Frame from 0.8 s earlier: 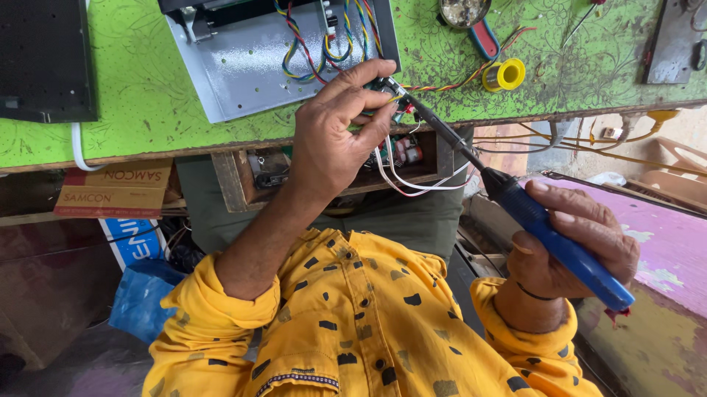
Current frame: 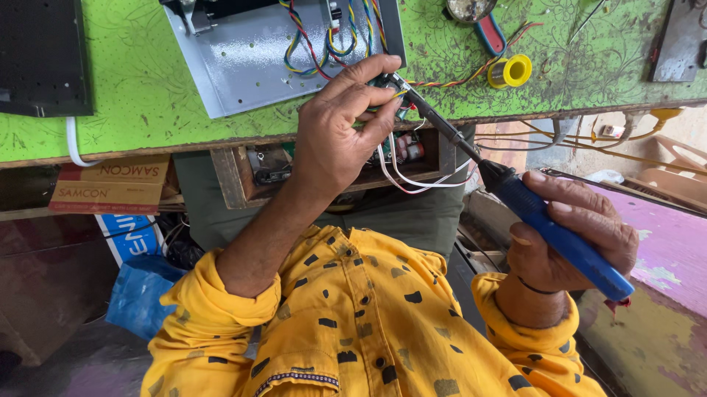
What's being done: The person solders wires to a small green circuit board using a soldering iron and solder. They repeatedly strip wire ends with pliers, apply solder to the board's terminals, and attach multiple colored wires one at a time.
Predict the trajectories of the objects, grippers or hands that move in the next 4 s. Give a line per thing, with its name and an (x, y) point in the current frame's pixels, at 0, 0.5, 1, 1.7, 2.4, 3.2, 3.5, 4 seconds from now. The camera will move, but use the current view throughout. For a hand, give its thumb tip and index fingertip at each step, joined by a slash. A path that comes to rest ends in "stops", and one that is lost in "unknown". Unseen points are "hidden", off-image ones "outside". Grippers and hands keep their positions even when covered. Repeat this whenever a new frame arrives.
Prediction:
blue-handled soldering iron: (517, 196) (514, 192) (528, 201) (515, 193) (534, 207) (551, 208) (546, 207) (541, 191)
right hand: (515, 225)/(566, 206) (515, 223)/(568, 204) (528, 236)/(583, 213) (515, 225)/(569, 206) (535, 240)/(593, 223) (561, 226)/(618, 225) (556, 230)/(615, 226) (547, 231)/(604, 207)

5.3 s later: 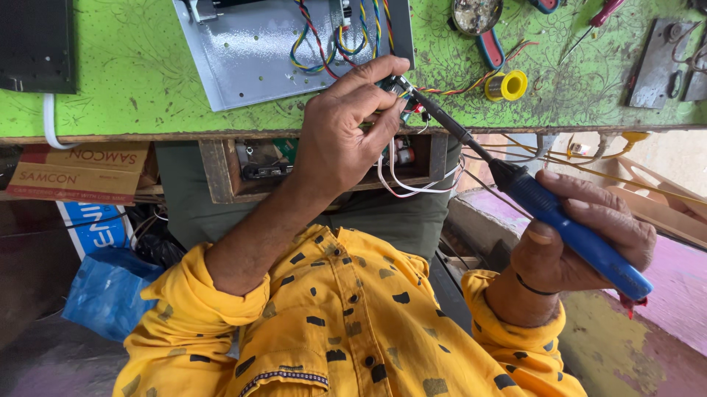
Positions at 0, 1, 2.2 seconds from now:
blue-handled soldering iron: (527, 193) (523, 188) outside
left hand: (401, 107)/(396, 108) (402, 108)/(397, 106) (377, 119)/(365, 91)
right hand: (539, 227)/(593, 209) (536, 220)/(593, 203) outside

